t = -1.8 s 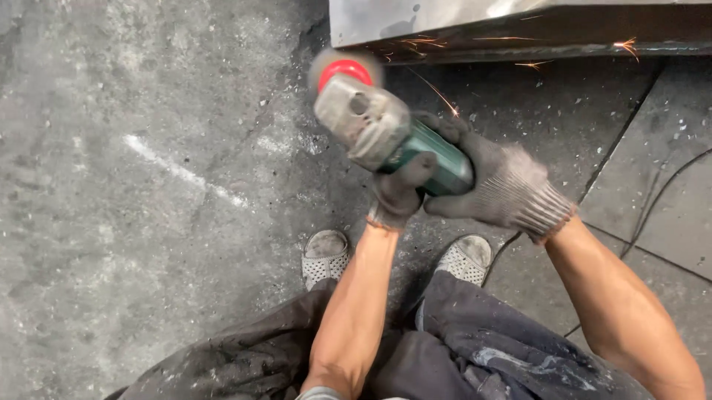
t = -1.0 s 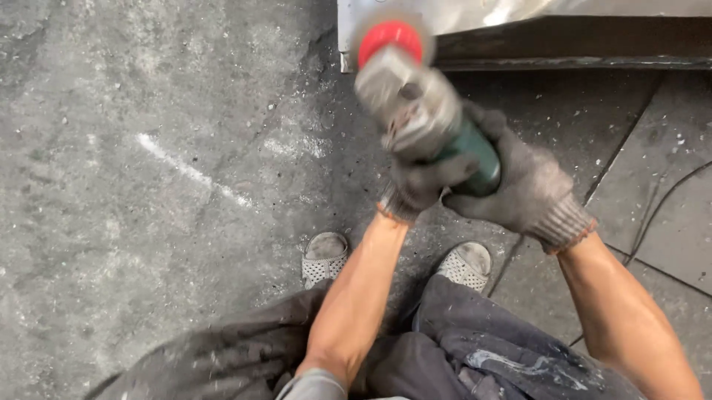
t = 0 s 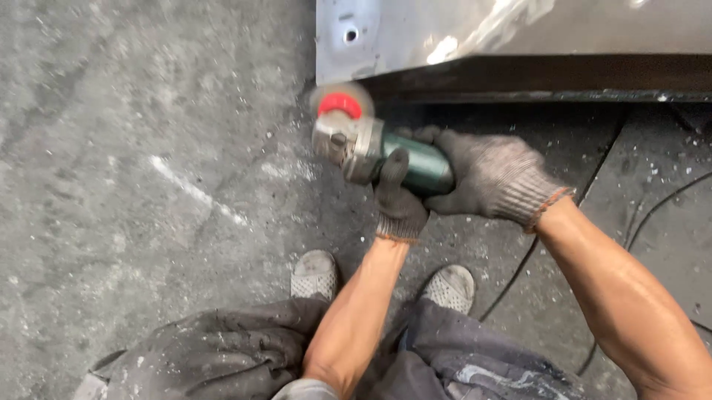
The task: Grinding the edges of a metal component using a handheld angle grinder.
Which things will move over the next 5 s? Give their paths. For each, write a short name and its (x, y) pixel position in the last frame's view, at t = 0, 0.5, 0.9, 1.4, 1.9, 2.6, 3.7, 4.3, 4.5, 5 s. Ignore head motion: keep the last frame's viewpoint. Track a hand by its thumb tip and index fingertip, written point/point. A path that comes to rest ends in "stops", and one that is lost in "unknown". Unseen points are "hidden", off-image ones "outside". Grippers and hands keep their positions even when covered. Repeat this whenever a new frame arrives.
green angle grinder with red wire cup brush: (376, 152) (413, 142) (520, 149) (453, 144) (390, 150) (393, 157) (380, 157) (418, 149) (413, 144) (421, 156)
left hand: (408, 160)/(408, 140) (441, 155)/(441, 137) (573, 173)/(558, 147) (500, 165)/(486, 141) (422, 155)/(425, 148) (426, 162)/(421, 148) (412, 161)/(401, 151) (455, 160)/(451, 149) (449, 154)/(440, 149) (455, 168)/(442, 154)
right hand: (426, 209)/(422, 133) (460, 203)/(463, 134) (545, 221)/(568, 151) (484, 205)/(503, 136) (423, 199)/(437, 153) (426, 206)/(439, 154) (417, 204)/(427, 155) (441, 208)/(461, 153) stops

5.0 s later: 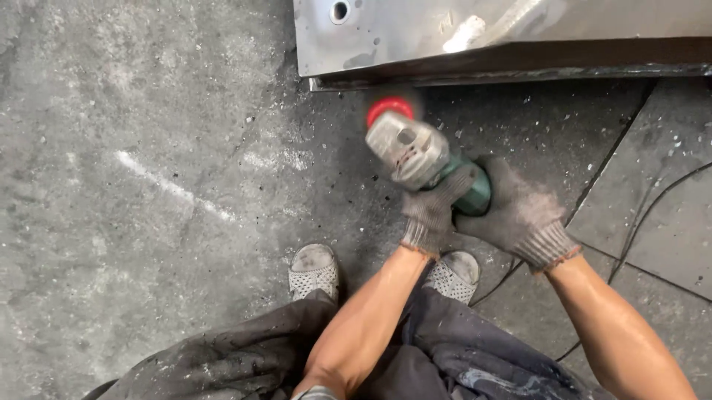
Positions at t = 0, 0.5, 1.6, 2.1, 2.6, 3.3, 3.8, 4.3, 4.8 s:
green angle grinder with red wire cup brush: (427, 161) (440, 149) (451, 158) (467, 158) (470, 153) (465, 155) (465, 152) (484, 152) (464, 154)
left hand: (468, 179)/(452, 157) (493, 179)/(474, 151) (495, 194)/(473, 163) (536, 208)/(523, 169) (524, 184)/(509, 156) (523, 183)/(505, 156) (513, 173)/(491, 153) (547, 190)/(525, 159) (514, 177)/(498, 158)
right hand: (456, 224)/(472, 161) (464, 213)/(482, 147) (477, 235)/(503, 171) (489, 228)/(516, 148) (496, 217)/(517, 146) (482, 221)/(512, 156) (479, 220)/(508, 168) (492, 221)/(528, 156) (484, 225)/(512, 169)

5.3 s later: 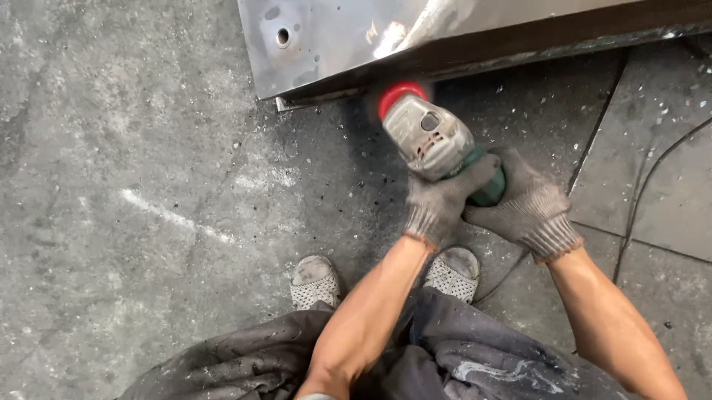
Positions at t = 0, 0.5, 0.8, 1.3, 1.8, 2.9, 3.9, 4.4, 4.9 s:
green angle grinder with red wire cup brush: (441, 147) (463, 145) (452, 148) (474, 146) (449, 150) (430, 196) (566, 118) (482, 138) (473, 140)
left hand: (494, 168)/(474, 148) (524, 175)/(505, 149) (498, 165)/(482, 148) (526, 170)/(506, 149) (493, 163)/(478, 150) (436, 256)/(418, 214) (526, 173)/(525, 129) (452, 196)/(455, 149) (448, 200)/(454, 142)
right hand: (462, 213)/(487, 149) (477, 211)/(506, 141) (467, 211)/(498, 157) (476, 214)/(514, 158) (467, 215)/(495, 161) (426, 246)/(425, 225) (555, 130)/(558, 106) (469, 147)/(478, 123) (448, 158)/(454, 130)

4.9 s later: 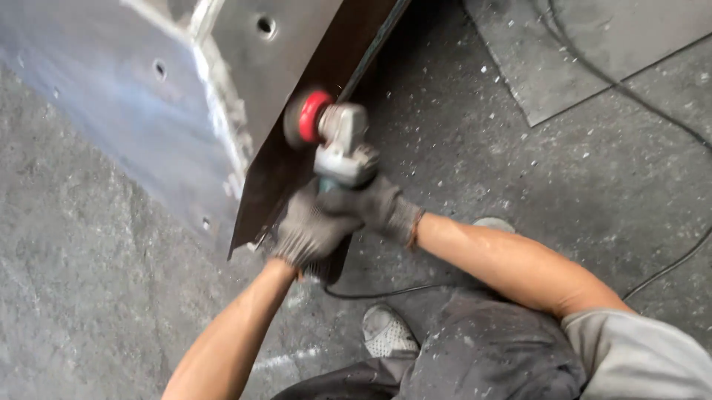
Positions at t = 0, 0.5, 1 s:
green angle grinder with red wire cup brush: (339, 178) (402, 70) (265, 183)
left hand: (361, 225)/(340, 185) (417, 129)/(389, 101) (322, 232)/(304, 210)
right hand: (325, 208)/(323, 184) (386, 99)/(382, 89) (277, 223)/(274, 190)

